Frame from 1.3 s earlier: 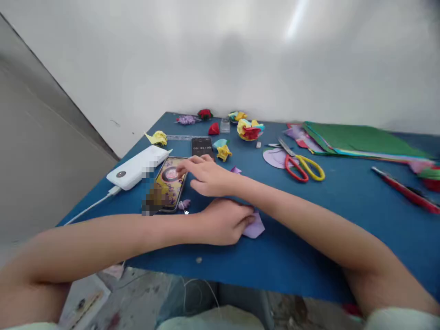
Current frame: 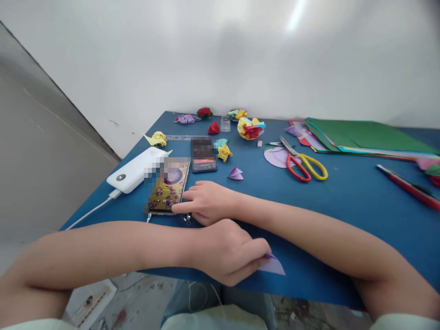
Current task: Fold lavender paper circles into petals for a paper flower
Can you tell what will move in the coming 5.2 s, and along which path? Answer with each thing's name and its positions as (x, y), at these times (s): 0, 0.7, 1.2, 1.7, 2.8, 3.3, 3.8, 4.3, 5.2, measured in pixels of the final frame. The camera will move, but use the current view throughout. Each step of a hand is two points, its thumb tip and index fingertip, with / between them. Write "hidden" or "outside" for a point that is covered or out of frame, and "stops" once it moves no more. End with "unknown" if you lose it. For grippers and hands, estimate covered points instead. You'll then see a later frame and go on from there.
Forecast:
folded lavender paper petal: (272, 265) (248, 198) (246, 210) (247, 201) (243, 195) (249, 206) (244, 193) (246, 203) (245, 198)
left hand: (263, 265)/(266, 259) (247, 193)/(245, 203) (250, 194)/(247, 212) (254, 206)/(254, 215) (252, 200)/(240, 217) (255, 207)/(244, 219) (244, 189)/(239, 202) (245, 188)/(244, 181) (242, 189)/(245, 205)
right hand: (190, 210)/(173, 210) (254, 188)/(253, 204) (249, 204)/(251, 216) (252, 195)/(252, 203) (251, 199)/(250, 219) (250, 196)/(258, 212) (252, 197)/(261, 219) (265, 216)/(255, 215) (255, 201)/(252, 204)

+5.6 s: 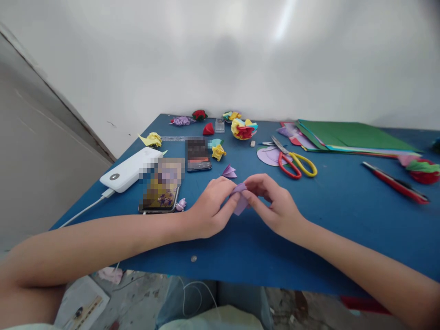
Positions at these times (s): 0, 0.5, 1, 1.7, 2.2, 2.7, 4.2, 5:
folded lavender paper petal: (240, 197) (241, 199) (240, 200) (245, 210) (242, 201) (241, 196) (240, 199) (242, 191)
left hand: (239, 196)/(241, 202) (235, 193)/(239, 198) (234, 194)/(239, 197) (242, 204)/(238, 213) (242, 199)/(241, 207) (238, 195)/(237, 201) (248, 202)/(244, 213) (247, 197)/(241, 214)
right hand: (246, 196)/(245, 187) (246, 195)/(243, 194) (246, 196)/(244, 196) (247, 196)/(245, 198) (245, 197)/(247, 203) (250, 197)/(241, 196) (248, 195)/(245, 207) (247, 196)/(249, 214)

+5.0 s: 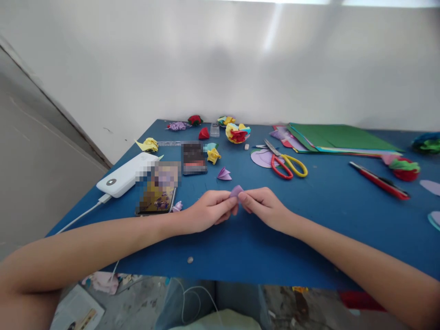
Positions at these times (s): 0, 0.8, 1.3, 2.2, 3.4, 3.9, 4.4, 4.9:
folded lavender paper petal: (236, 192) (237, 174) stops
lavender paper circle: (262, 158) (262, 158) (256, 164) (258, 160) (235, 194) stops
left hand: (240, 198)/(235, 214) (243, 232)/(235, 235) (244, 238)/(231, 239) (246, 258)/(232, 252) (242, 234)/(245, 214) (240, 232)/(241, 207) stops
right hand: (240, 197)/(243, 215) (258, 165)/(263, 161) (252, 169)/(254, 162) (260, 172)/(251, 165) (246, 196)/(240, 195) (246, 210)/(240, 205) stops

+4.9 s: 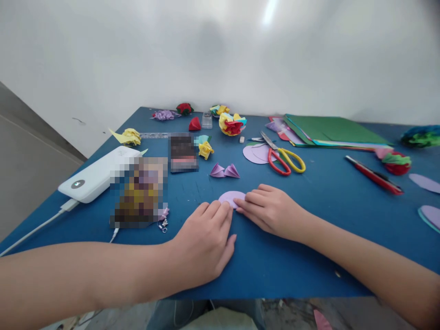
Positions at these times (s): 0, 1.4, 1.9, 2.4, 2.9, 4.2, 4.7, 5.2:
lavender paper circle: (232, 199) (236, 200) (239, 194) (238, 187) stops
left hand: (237, 238)/(235, 211) (222, 219)/(218, 217) (227, 211)/(234, 200) (228, 210)/(233, 196) (231, 211)/(240, 198) (234, 215)/(237, 198) (228, 211)/(229, 197) (225, 218)/(239, 201)
right hand: (243, 211)/(237, 204) (244, 203)/(242, 192) (260, 207)/(248, 203) (256, 204)/(248, 203) (251, 197)/(250, 200) (249, 202)/(242, 196) (245, 219)/(254, 210) (245, 203)/(242, 194)

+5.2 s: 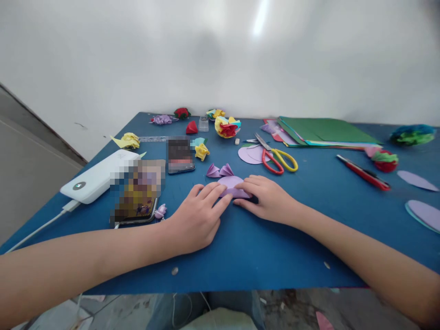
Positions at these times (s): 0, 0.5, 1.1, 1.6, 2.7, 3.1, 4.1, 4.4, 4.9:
lavender paper circle: (232, 187) (249, 214) (229, 215) (225, 200) (226, 201) (228, 210) (229, 202) (231, 206) (233, 207)
left hand: (219, 215)/(233, 199) (231, 196)/(235, 182) (232, 214)/(242, 203) (233, 197)/(233, 197) (227, 187)/(238, 197) (233, 203)/(233, 210) (238, 206)/(238, 215) (234, 209)/(233, 216) (232, 208)/(234, 215)
right hand: (238, 202)/(236, 193) (251, 204)/(242, 202) (244, 222)/(237, 222) (247, 223)/(238, 218) (246, 208)/(243, 205) (242, 221)/(234, 223) (239, 208)/(240, 209) (239, 203)/(237, 186) (238, 203)/(242, 205)

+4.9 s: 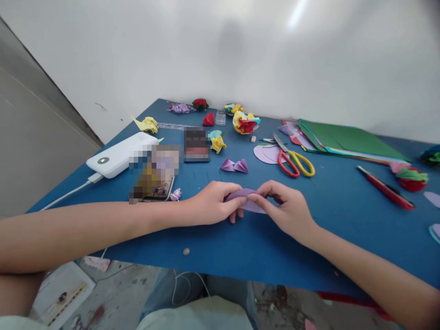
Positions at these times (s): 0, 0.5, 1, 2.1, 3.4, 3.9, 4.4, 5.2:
lavender paper circle: (247, 200) (248, 201) (247, 199) (252, 188) (244, 195) (249, 200) (250, 193) (247, 195)
left hand: (247, 201)/(247, 208) (247, 201)/(248, 211) (246, 209)/(245, 219) (237, 170)/(236, 201) (246, 188)/(244, 192) (249, 203)/(249, 212) (251, 201)/(245, 205) (249, 200)/(240, 209)
right hand: (253, 196)/(256, 199) (252, 198)/(254, 201) (252, 202)/(256, 208) (262, 199)/(260, 204) (267, 204)/(256, 204) (255, 211)/(252, 209) (258, 200)/(258, 198) (255, 195)/(258, 202)

